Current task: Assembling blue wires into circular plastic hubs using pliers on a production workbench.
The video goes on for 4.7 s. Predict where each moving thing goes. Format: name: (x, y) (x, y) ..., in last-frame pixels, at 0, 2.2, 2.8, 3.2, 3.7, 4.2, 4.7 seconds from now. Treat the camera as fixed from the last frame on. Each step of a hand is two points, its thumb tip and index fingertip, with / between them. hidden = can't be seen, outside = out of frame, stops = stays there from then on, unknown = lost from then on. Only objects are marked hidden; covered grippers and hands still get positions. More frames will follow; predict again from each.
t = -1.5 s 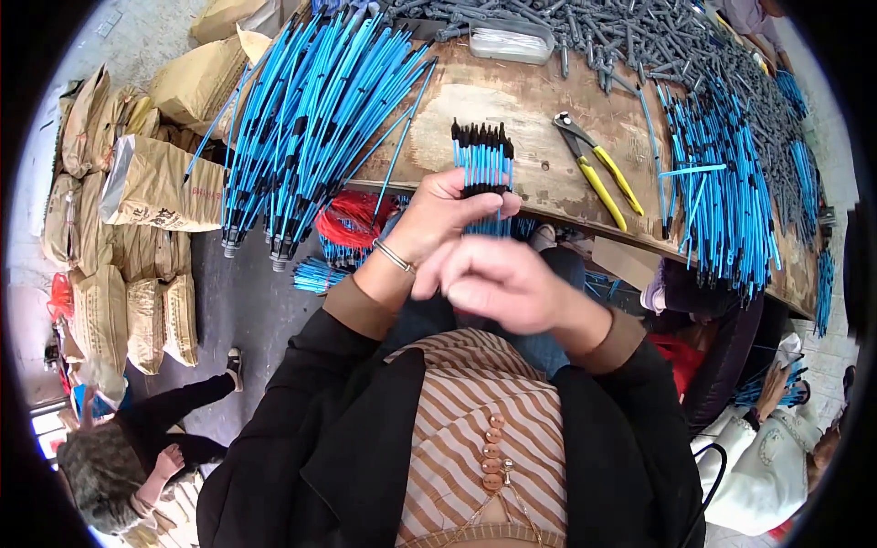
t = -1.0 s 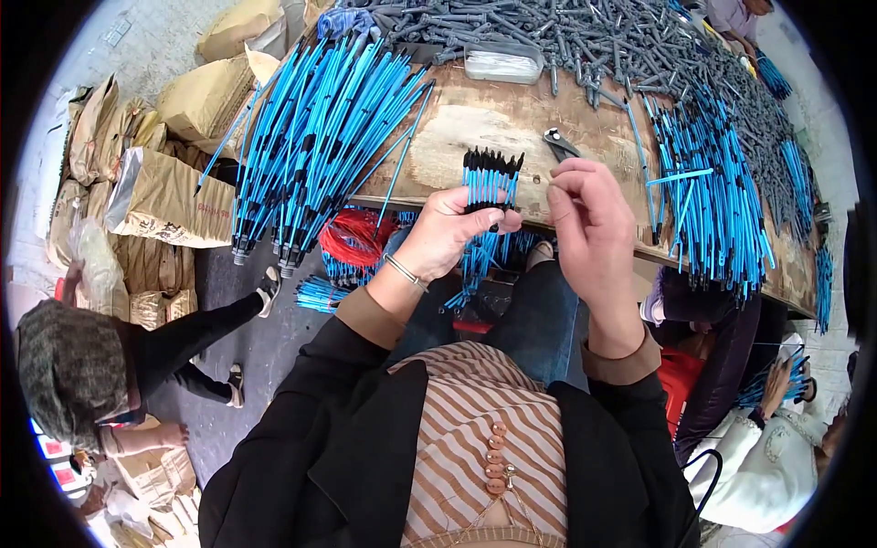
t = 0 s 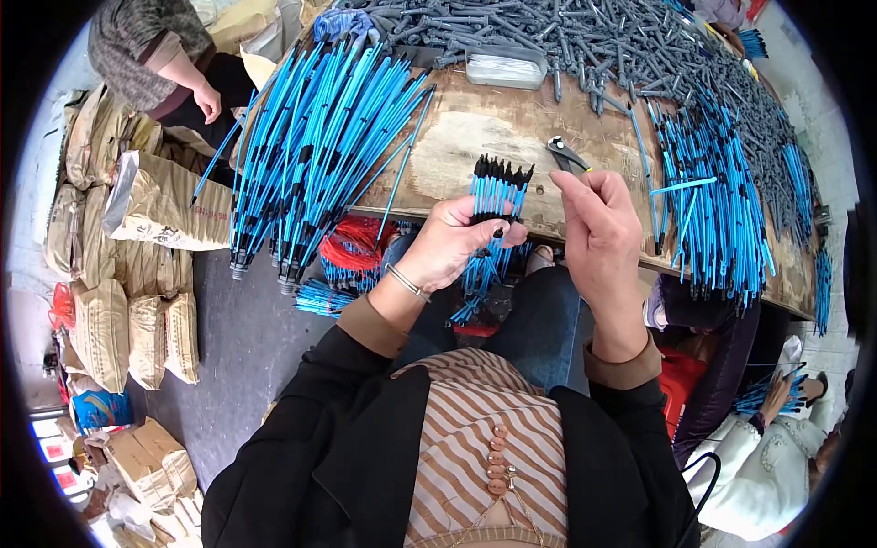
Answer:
thin metal wire: (540, 170) (533, 169) (526, 167) (525, 167) (523, 170) (515, 174) (510, 182)
left hand: (503, 228)/(509, 210) (501, 209)/(518, 208) stops
right hand: (568, 200)/(555, 178) (552, 186)/(540, 171) (561, 189)/(539, 168) (560, 180)/(539, 165) (551, 181)/(534, 168) (550, 187)/(524, 167) (555, 191)/(524, 171)

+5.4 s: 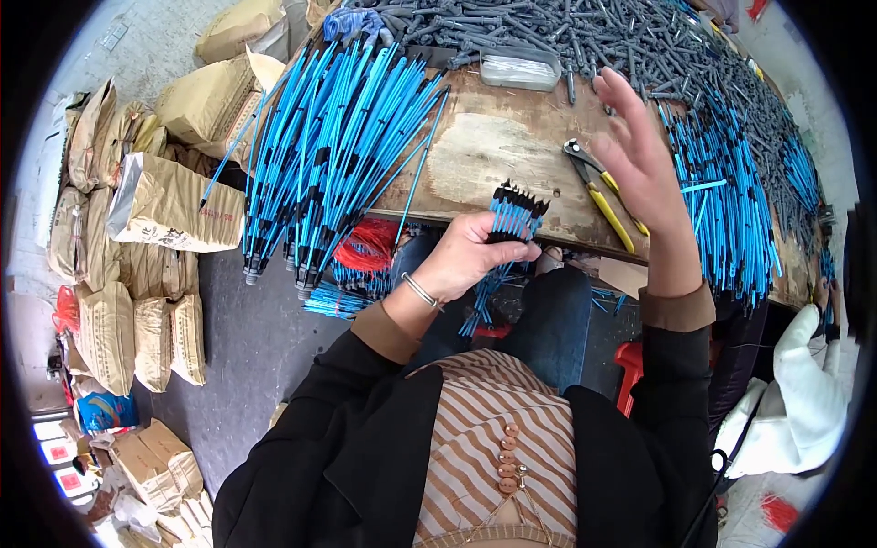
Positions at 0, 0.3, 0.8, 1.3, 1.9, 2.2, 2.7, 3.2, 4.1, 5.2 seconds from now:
thin metal wire: (521, 207) (510, 199) (504, 211) (494, 197) hidden hidden hidden hidden hidden hidden
thin metal wire: hidden hidden hidden (579, 81) (562, 190) (548, 250) (561, 224) (561, 219) (570, 219) (560, 201)
right hand: (592, 131)/(596, 82) (546, 62)/(544, 56) (522, 63)/(523, 61) (613, 83)/(596, 81) (520, 359)/(516, 364) (593, 263)/(589, 251) (585, 249)/(578, 232) (585, 241)/(579, 224) (597, 239)/(592, 221) (587, 229)/(579, 209)

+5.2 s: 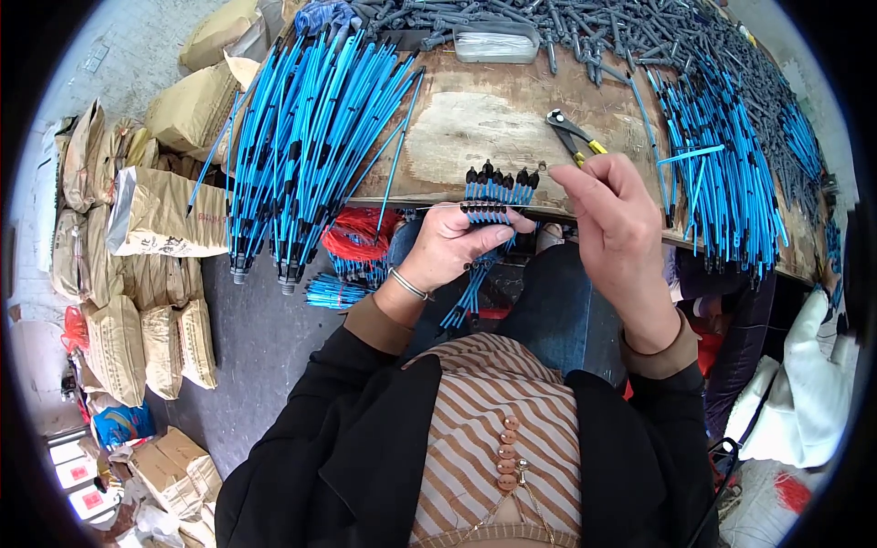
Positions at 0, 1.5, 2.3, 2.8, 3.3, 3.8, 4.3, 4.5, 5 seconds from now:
thin metal wire: (539, 173) (521, 209) (518, 209) (509, 208) (471, 211) (474, 212) (483, 218) stops
right hand: (571, 201)/(559, 180) (553, 205)/(537, 181) (547, 209)/(534, 187) (548, 206)/(538, 186) (545, 198)/(532, 178) (535, 193)/(521, 169) (533, 204)/(508, 175) (523, 199)/(505, 177) (521, 199)/(502, 176)

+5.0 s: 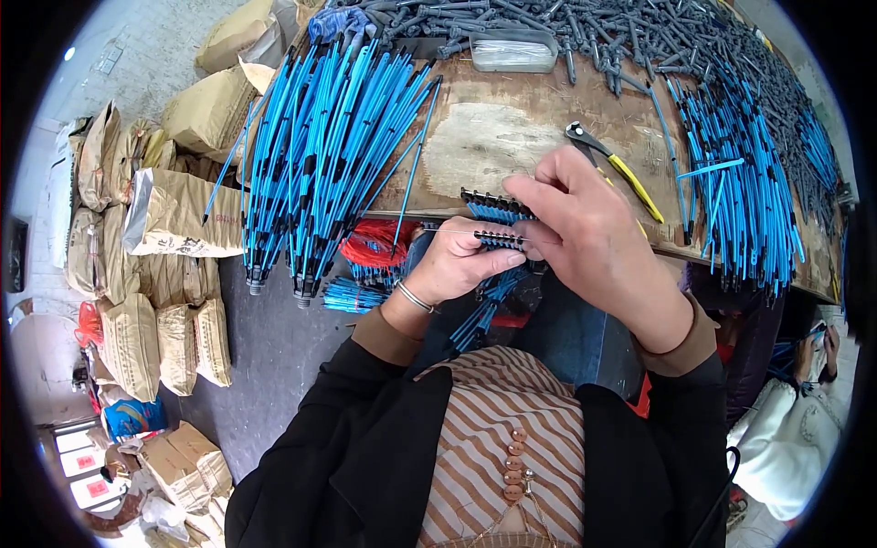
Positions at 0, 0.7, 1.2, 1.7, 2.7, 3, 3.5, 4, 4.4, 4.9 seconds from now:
bundle of blue umbrella ribs with black joints: (499, 227) (506, 234) (509, 234) (511, 238) (504, 231) (507, 232) (514, 222) (512, 210) (488, 125) (499, 291)
thin metal wire: hidden hidden hidden hidden hidden hidden hidden (511, 166) (510, 252) (501, 360)
thin metal wire: (496, 236) (502, 235) (501, 233) (500, 238) (494, 233) (497, 233) (510, 222) (497, 282) (485, 334) (469, 397)
left hand: (516, 259)/(531, 245) (523, 261)/(535, 247) (529, 261)/(539, 244) (530, 264)/(538, 249) (523, 260)/(538, 245) (524, 260)/(540, 245) (530, 253)/(540, 239) (528, 228)/(539, 211) (511, 140)/(511, 116) (502, 328)/(518, 321)
right hand: (538, 219)/(520, 197) (533, 222)/(521, 202) (535, 222)/(524, 204) (537, 226)/(527, 207) (544, 222)/(513, 194) (542, 221)/(514, 193) (595, 213)/(591, 191) (620, 195)/(615, 162) (680, 163)/(676, 133) (557, 35)/(561, 36)

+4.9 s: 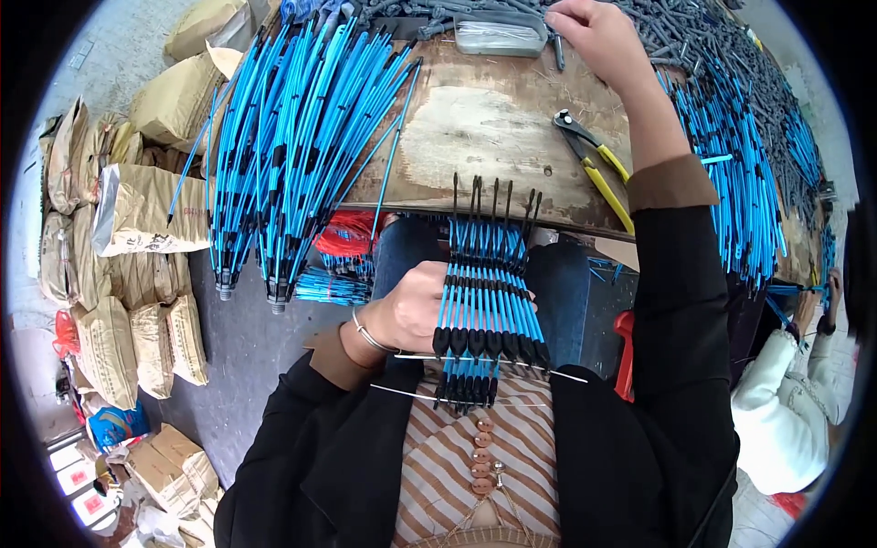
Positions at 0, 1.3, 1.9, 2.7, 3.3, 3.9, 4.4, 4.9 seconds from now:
bundle of blue umbrella ribs with black joints: (486, 290) (500, 282) (503, 285) (493, 287) (483, 278) (488, 275) (493, 272) (485, 266)
thin metal wire: (491, 362) (512, 355) (517, 353) (501, 354) (490, 340) (509, 331) (513, 328) (502, 319)
thin metal wire: (459, 401) (474, 398) (474, 399) (460, 394) (450, 379) (471, 377) (476, 373) (462, 365)
thin metal wire: hidden (572, 202) (553, 192) (525, 175) (517, 168) (521, 165) (520, 164) (513, 161)
left hand: (491, 329)/(508, 322) (484, 326)/(511, 316) (487, 326)/(514, 314) (486, 324)/(502, 320) (475, 325)/(493, 312) (480, 322)/(500, 310) stops
right hand: (551, 21)/(554, 22) (593, 217)/(582, 201) (580, 212)/(571, 200) (556, 185)/(544, 179) (543, 175)/(532, 170) (556, 180)/(538, 170) (561, 181)/(539, 168) (546, 175)/(530, 165)

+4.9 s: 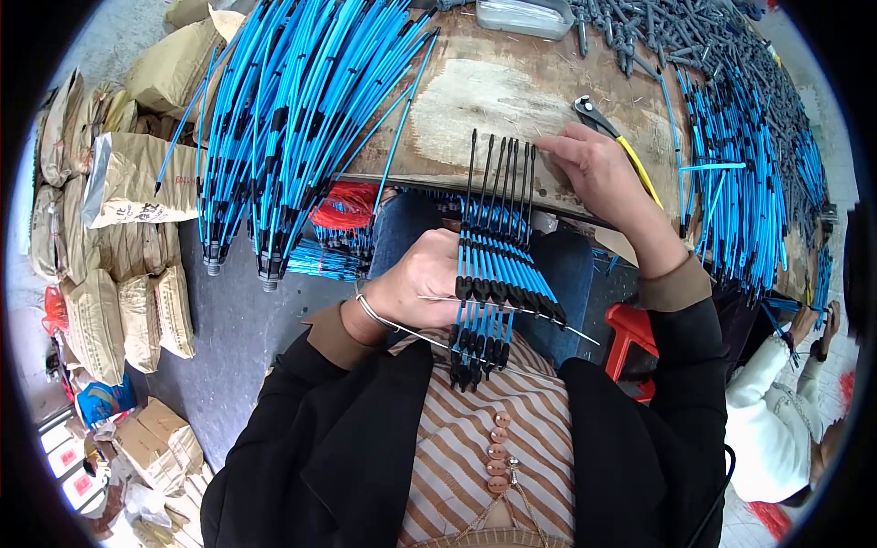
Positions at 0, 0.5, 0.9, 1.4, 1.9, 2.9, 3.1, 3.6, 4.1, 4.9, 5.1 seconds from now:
bundle of blue umbrella ribs with black joints: (496, 249) (500, 253) (503, 252) (501, 249) (499, 241) (498, 241) (500, 239) (499, 235) (496, 237) (490, 232) (489, 226)
thin metal wire: (511, 307) (519, 312) (521, 310) (514, 305) (506, 299) (506, 294) (508, 293) (506, 289) (501, 294) (488, 285) (486, 273)
thin metal wire: (466, 353) (471, 357) (475, 355) (472, 352) (463, 345) (468, 341) (470, 340) (470, 337) (463, 339) (452, 331) (453, 327)
thin metal wire: (528, 141) (522, 142) (530, 140) (523, 138) (510, 133) (503, 126) (502, 124) (494, 123) (495, 121) (484, 117) (484, 116)
left hand: (497, 307)/(514, 292) (496, 309)/(514, 294) (499, 308)/(515, 295) (498, 305)/(514, 295) (496, 300)/(515, 285) (497, 292)/(510, 282) (497, 292)/(510, 283) (495, 289)/(507, 281) (491, 291)/(500, 279) (489, 281)/(498, 270) (485, 277)/(496, 269)
right hand: (561, 159)/(545, 147) (561, 163)/(538, 152) (577, 171)/(556, 162) (568, 164)/(553, 160) (545, 156)/(524, 149) (547, 150)/(529, 147) (547, 149)/(530, 146) (539, 143)/(519, 139) (542, 140)/(522, 137) (534, 137)/(497, 125) (527, 138)/(475, 125)

